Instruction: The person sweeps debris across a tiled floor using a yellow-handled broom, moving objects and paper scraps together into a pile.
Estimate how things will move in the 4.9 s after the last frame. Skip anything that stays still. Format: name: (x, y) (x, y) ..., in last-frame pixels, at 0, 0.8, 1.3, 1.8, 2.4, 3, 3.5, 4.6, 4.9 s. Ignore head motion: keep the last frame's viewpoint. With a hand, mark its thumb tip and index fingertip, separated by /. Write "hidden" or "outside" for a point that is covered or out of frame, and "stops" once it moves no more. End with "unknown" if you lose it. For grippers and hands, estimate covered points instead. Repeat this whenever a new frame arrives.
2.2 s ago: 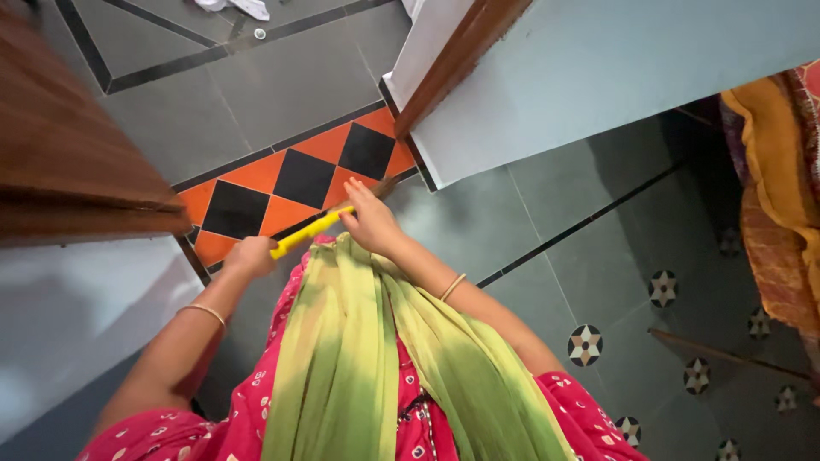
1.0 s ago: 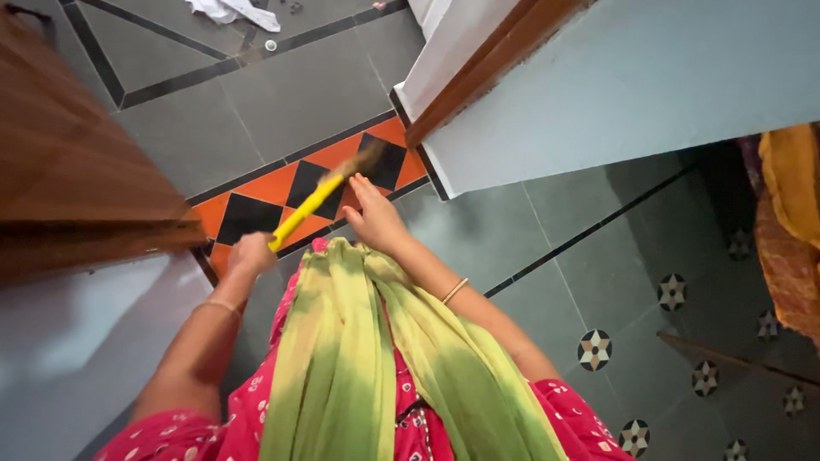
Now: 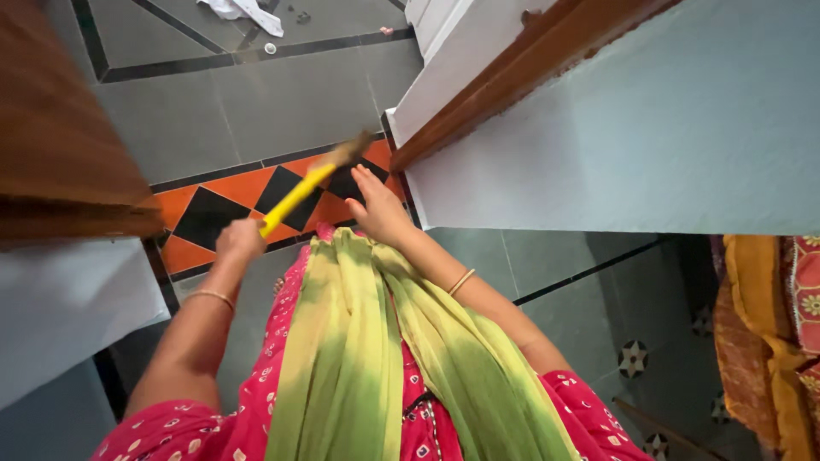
yellow-handled broom: (311, 183) (321, 166) (231, 92) (242, 131) (186, 66) (193, 8) (188, 43) outside (183, 66)
left hand: (258, 238)/(262, 223) (276, 212)/(269, 194) (184, 140)/(184, 130) (182, 159)/(191, 150) (105, 143)/(123, 124) (148, 62)/(153, 67) (183, 96)/(193, 106) (240, 34)/(238, 35) (208, 75)/(210, 76)
right hand: (349, 203)/(355, 169) (778, 144)/outside outside unknown

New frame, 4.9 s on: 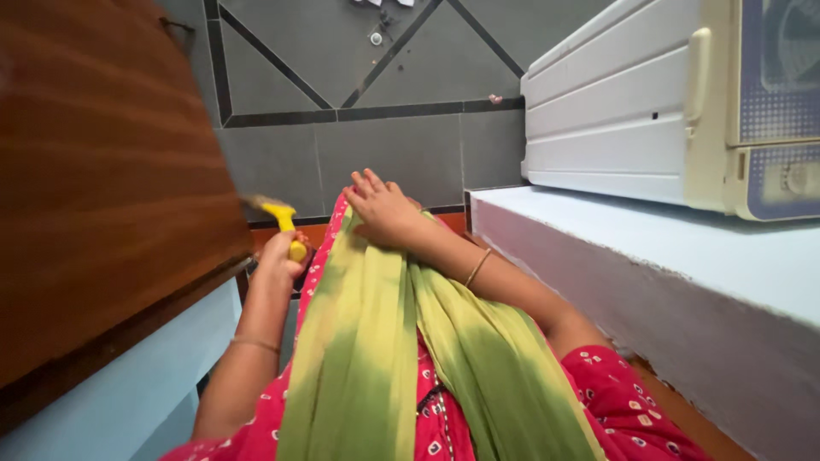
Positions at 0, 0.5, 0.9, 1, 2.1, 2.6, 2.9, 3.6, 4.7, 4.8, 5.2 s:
yellow-handled broom: (283, 219) (323, 97) (240, 98) (219, 114) (249, 36) outside outside (292, 12) (348, 45) (337, 8) outside
crumpled white paper: (382, 3) (382, 3) (382, 3) (382, 3) (382, 3) outside outside stops
left hand: (303, 226)/(304, 227) (352, 132)/(353, 132) (257, 148)/(259, 152) (245, 134)/(247, 139) (271, 77)/(270, 79) (349, 6)/(350, 12) (279, 29)/(279, 29) (217, 33)/(230, 30) (277, 68)/(286, 56) (271, 39)/(276, 26) (311, 61)/(318, 45)
right hand: (359, 232)/(349, 185) (346, 167)/(347, 117) (306, 137)/(304, 72) (300, 123)/(301, 56) (296, 67)/(316, 6) (310, 91)/(343, 39) (319, 87)/(353, 36) (304, 88)/(329, 32) (310, 97)/(340, 47) stops

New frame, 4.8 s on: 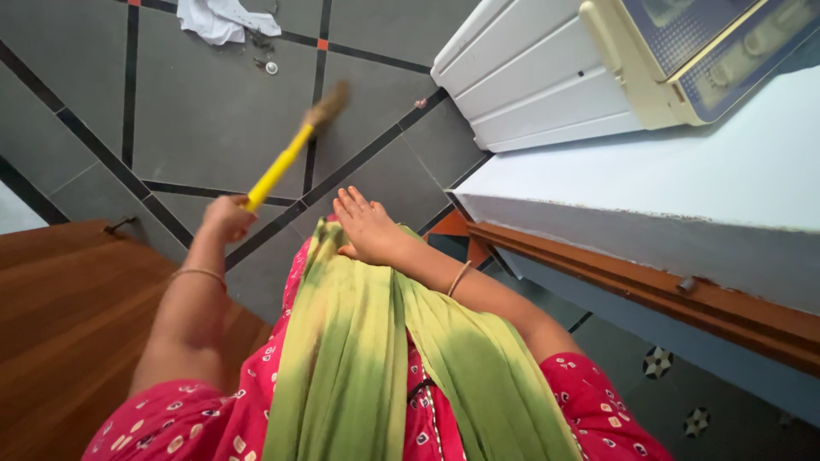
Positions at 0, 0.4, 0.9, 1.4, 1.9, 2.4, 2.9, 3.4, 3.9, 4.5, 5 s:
yellow-handled broom: (290, 155) (321, 127) (415, 169) (297, 87) (382, 142) (290, 114) (279, 30) (348, 63) outside (356, 73) (234, 4)
small pink scrap: (420, 104) (420, 104) (420, 104) (322, 3) outside stops
left hand: (259, 217)/(252, 201) (303, 213)/(297, 195) (388, 204)/(393, 180) (293, 156)/(287, 146) (348, 189)/(345, 176) (260, 188)/(252, 168) (276, 128)/(271, 118) (303, 105)/(299, 102) (195, 67)/(186, 51) (298, 102)/(297, 104) (212, 71)/(203, 66)
right hand: (342, 253)/(339, 201) (344, 251)/(341, 198) (368, 227)/(358, 176) (390, 198)/(378, 146) (398, 168)/(383, 116) (396, 167)/(380, 117) (355, 131)/(345, 77) (311, 112)/(302, 55) (293, 97)/(290, 40) (284, 87)/(281, 28) (288, 86)/(292, 28)

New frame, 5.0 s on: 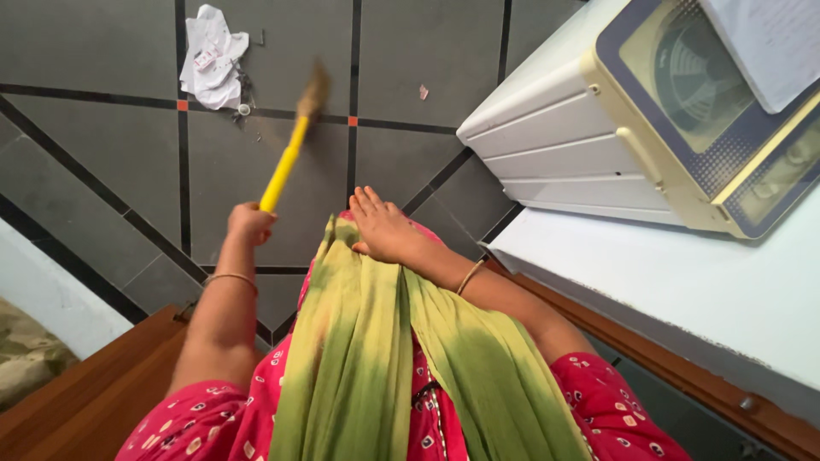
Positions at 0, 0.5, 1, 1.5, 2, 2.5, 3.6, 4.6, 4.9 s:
yellow-handled broom: (292, 151) (386, 131) (381, 128) (324, 68) (458, 103) (361, 46) (353, 23) (439, 27) outside
small pink scrap: (423, 92) (423, 92) (439, 44) (432, 1) (432, 1) outside outside stops
left hand: (278, 215)/(268, 207) (348, 199)/(343, 188) (348, 186)/(338, 172) (335, 150)/(320, 132) (421, 143)/(412, 136) (353, 108)/(340, 96) (324, 79)/(317, 66) (399, 61)/(393, 55) (349, 41)/(341, 35)
right hand: (356, 250)/(355, 197) (364, 237)/(360, 183) (390, 198)/(383, 143) (410, 171)/(401, 117) (432, 153)/(425, 100) (434, 146)/(430, 91) (381, 80)/(384, 24) (380, 38)/outside (405, 28)/outside

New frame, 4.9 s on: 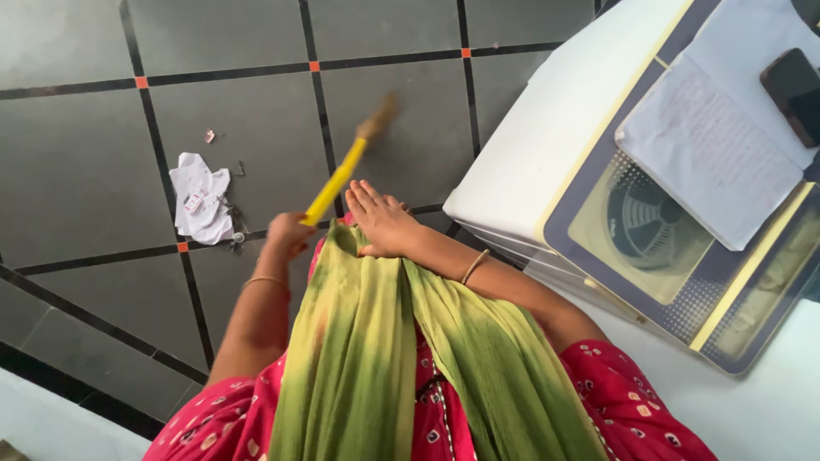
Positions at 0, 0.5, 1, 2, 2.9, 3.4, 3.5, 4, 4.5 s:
yellow-handled broom: (345, 169) (312, 119) (446, 158) (432, 78) (297, 27) (419, 29) (427, 52) (312, 6) outside
left hand: (318, 228)/(309, 217) (311, 192)/(301, 177) (417, 184)/(409, 181) (375, 136)/(369, 122) (277, 82)/(269, 75) (365, 78)/(366, 66) (375, 85)/(378, 75) (282, 57)/(278, 47) (401, 43)/(400, 32)
right hand: (362, 255)/(350, 191) (389, 230)/(381, 168) (419, 218)/(416, 157) (388, 165)/(398, 102) (371, 112)/(385, 48) (377, 77)/(370, 74) (382, 63)/(379, 56) (396, 36)/(413, 7) (427, 2)/outside

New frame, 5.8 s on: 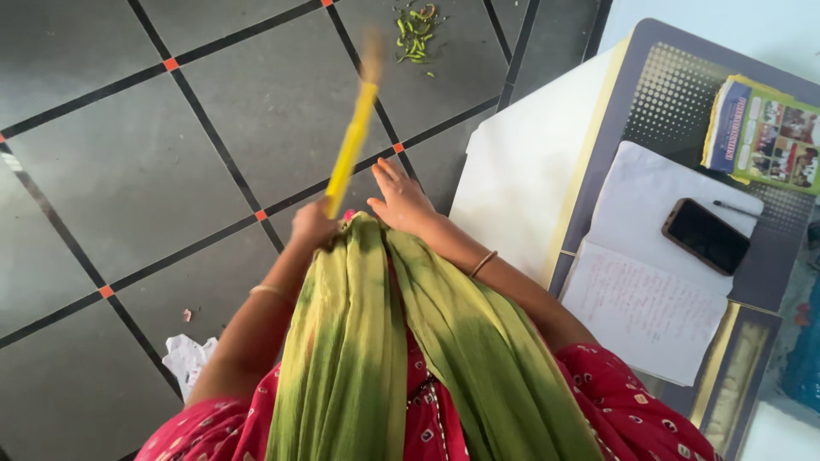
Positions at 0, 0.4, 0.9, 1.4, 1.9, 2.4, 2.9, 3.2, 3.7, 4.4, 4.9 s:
yellow-handled broom: (355, 133) (422, 169) (289, 142) (429, 101) (412, 98) (355, 50) (477, 51) (488, 52) (389, 13) (485, 52) (355, 57)
bunch of green chilli scraps: (415, 32) (415, 32) (415, 32) (415, 32) (415, 32) outside outside outside outside outside outside
left hand: (334, 220)/(329, 199) (383, 223)/(378, 211) (303, 202)/(294, 197) (385, 168)/(380, 154) (380, 142)/(377, 132) (345, 113)/(334, 104) (431, 97)/(430, 88) (456, 97)/(449, 85) (383, 74)/(373, 71) (442, 93)/(435, 93) (345, 123)/(333, 113)
right hand: (371, 201)/(378, 164) (387, 200)/(394, 165) (396, 195)/(403, 160) (412, 168)/(424, 138) (422, 136)/(437, 110) (419, 101)/(435, 74) (452, 74)/(469, 46) (476, 73)/(491, 46) (473, 68)/(482, 41) (455, 55)/(462, 23) (453, 61)/(459, 30)

